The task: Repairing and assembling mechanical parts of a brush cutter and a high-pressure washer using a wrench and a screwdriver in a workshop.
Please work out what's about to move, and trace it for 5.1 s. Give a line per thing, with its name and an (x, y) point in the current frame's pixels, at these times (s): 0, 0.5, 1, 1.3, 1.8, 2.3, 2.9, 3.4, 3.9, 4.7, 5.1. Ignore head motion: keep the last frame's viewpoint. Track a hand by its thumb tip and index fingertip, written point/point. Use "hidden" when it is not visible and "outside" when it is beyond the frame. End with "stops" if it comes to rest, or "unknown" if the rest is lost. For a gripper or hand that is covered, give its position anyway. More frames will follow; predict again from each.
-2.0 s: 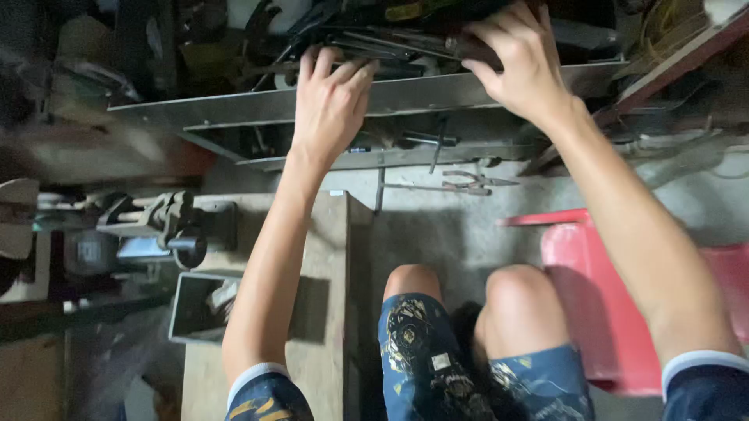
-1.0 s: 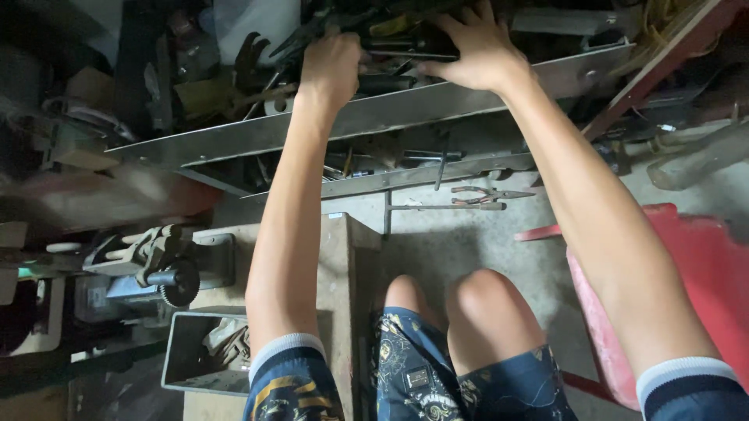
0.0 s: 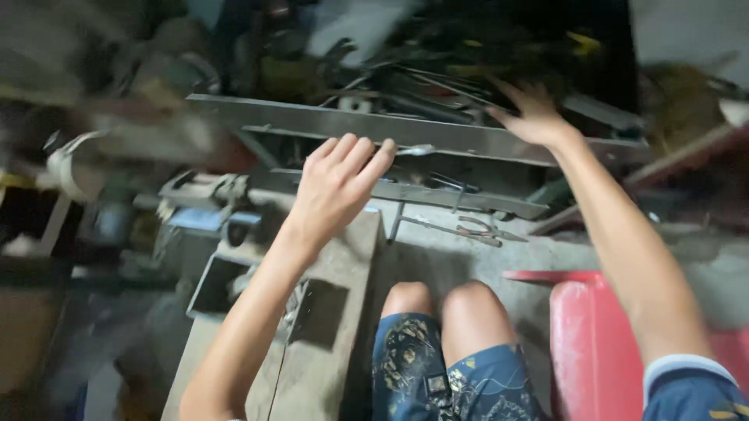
silver open-end wrench: (404, 151) (269, 136) hidden hidden hidden hidden hidden hidden hidden hidden outside
left hand: (372, 171)/(389, 143) (247, 183)/(251, 140) unknown
right hand: (489, 111)/(493, 75) (444, 89)/(449, 77) unknown

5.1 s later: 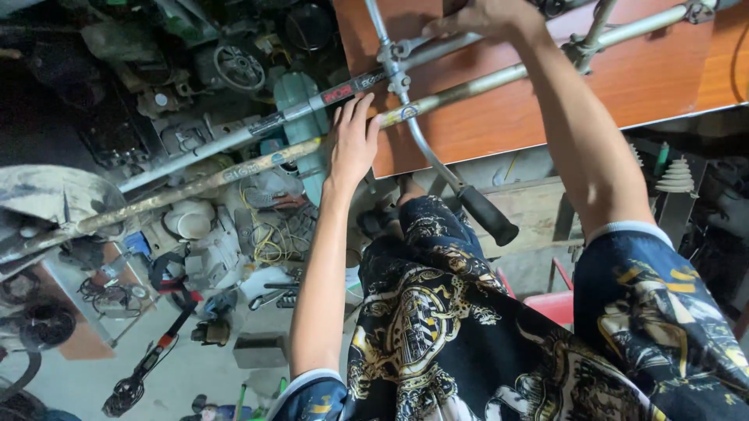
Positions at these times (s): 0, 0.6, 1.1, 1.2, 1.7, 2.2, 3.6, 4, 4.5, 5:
silver open-end wrench: (433, 35) (431, 31) (429, 68) (425, 50) (428, 28) (426, 34) (443, 36) (438, 17) (436, 23) (434, 29)
left hand: (379, 117)/(371, 95) (376, 118)/(368, 93) (378, 116)/(370, 94) (377, 115)/(368, 93) (395, 113)/(377, 81) (396, 114)/(384, 96) (396, 116)/(385, 114) (396, 115)/(386, 112) stops
right hand: (424, 37)/(446, 26) (424, 34)/(444, 22) (421, 60)/(431, 61) (422, 50)/(434, 42) (424, 40)/(451, 22) (425, 47)/(452, 27) (433, 43)/(465, 30) (443, 29)/(470, 5) (440, 39)/outside (437, 31)/(457, 16)

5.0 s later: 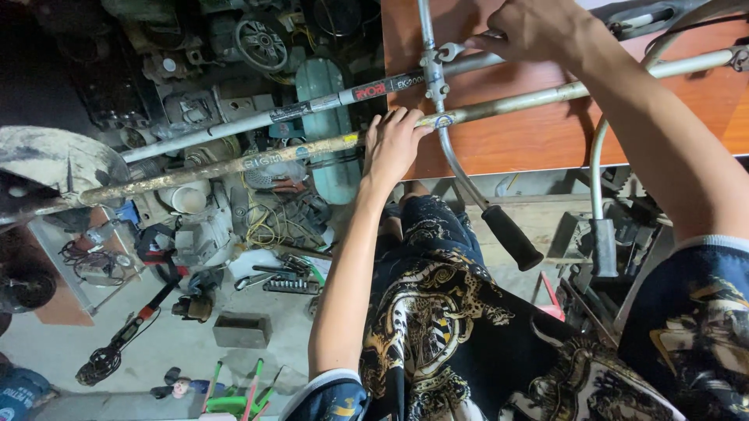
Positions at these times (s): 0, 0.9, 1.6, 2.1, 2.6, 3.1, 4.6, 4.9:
silver open-end wrench: (479, 41) (473, 42) (481, 37) (475, 67) (476, 57) (468, 62) (469, 74) (463, 81)
right hand: (483, 44)/(504, 31) (463, 53)/(481, 31) (468, 48)/(493, 28) (455, 60)/(479, 56) (454, 65)/(473, 51) (449, 61)/(477, 70) (447, 85)/(468, 74) (447, 98)/(460, 79)

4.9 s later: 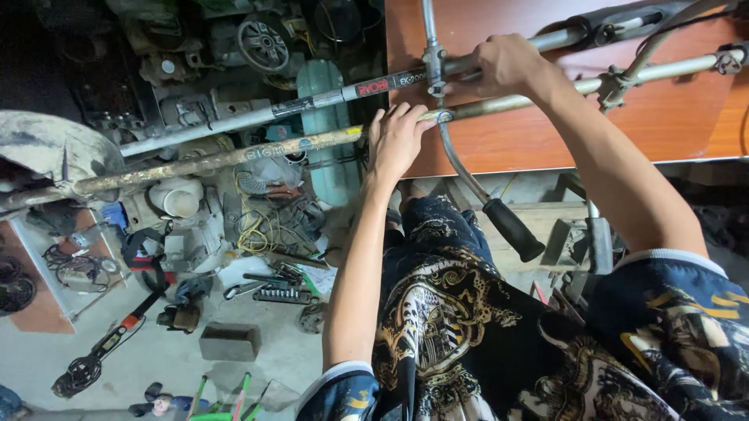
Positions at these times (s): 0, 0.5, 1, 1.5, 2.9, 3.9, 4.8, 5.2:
silver open-end wrench: (466, 78) (467, 80) (459, 79) (465, 85) (464, 70) (465, 95) stops
right hand: (450, 95)/(462, 77) (445, 91)/(456, 72) (440, 94)/(455, 77) (449, 90)/(472, 84) (462, 80)/(472, 64) (443, 95)/(467, 95) (442, 95)/(463, 96) (442, 94)/(457, 95)

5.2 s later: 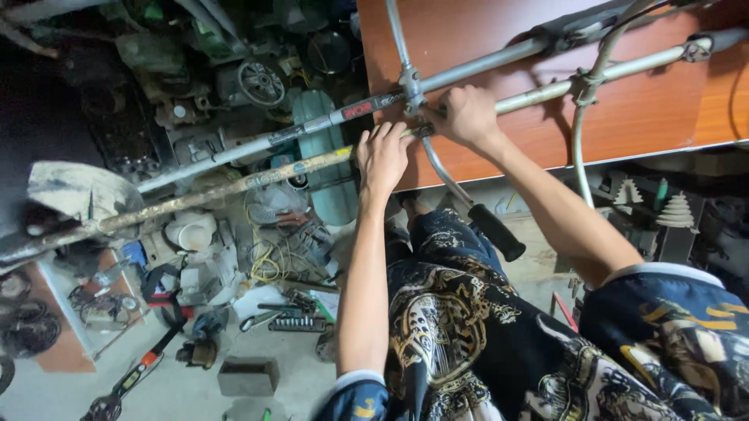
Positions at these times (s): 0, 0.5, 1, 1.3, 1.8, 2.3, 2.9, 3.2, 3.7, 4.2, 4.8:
silver open-end wrench: (440, 111) (459, 105) (450, 96) (448, 107) (451, 83) (445, 93) (433, 98) (438, 97) (403, 141) (349, 286) (357, 356)
left hand: (408, 136)/(403, 129) (409, 139)/(404, 133) (412, 138)/(407, 128) (407, 139)/(402, 126) (404, 142)/(401, 122) (401, 142)/(400, 128) (384, 141)/(378, 130) (365, 181)/(359, 169) (356, 219)/(352, 208) (328, 358)/(306, 360) outside
right hand: (420, 113)/(435, 112) (443, 109)/(452, 103) (439, 105)/(451, 89) (434, 108)/(457, 117) (445, 101)/(467, 78) (434, 103)/(462, 82) (439, 100)/(447, 92) (445, 98)/(454, 99) (395, 143)/(412, 135) (360, 290)/(356, 283) (359, 356)/(359, 352)

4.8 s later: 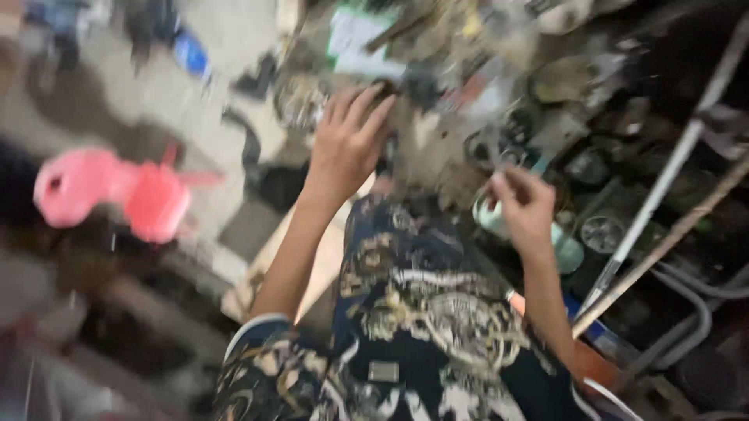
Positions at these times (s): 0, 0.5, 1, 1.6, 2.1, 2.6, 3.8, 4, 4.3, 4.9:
silver open-end wrench: (496, 164) (440, 144) (354, 72) outside outside outside outside outside outside outside
left hand: (386, 122)/(389, 90) (316, 180)/(303, 153) (218, 108)/(194, 67) outside outside outside outside outside unknown
right hand: (497, 172)/(492, 166) (443, 162)/(440, 155) (355, 89)/(360, 79) outside outside outside outside outside outside outside

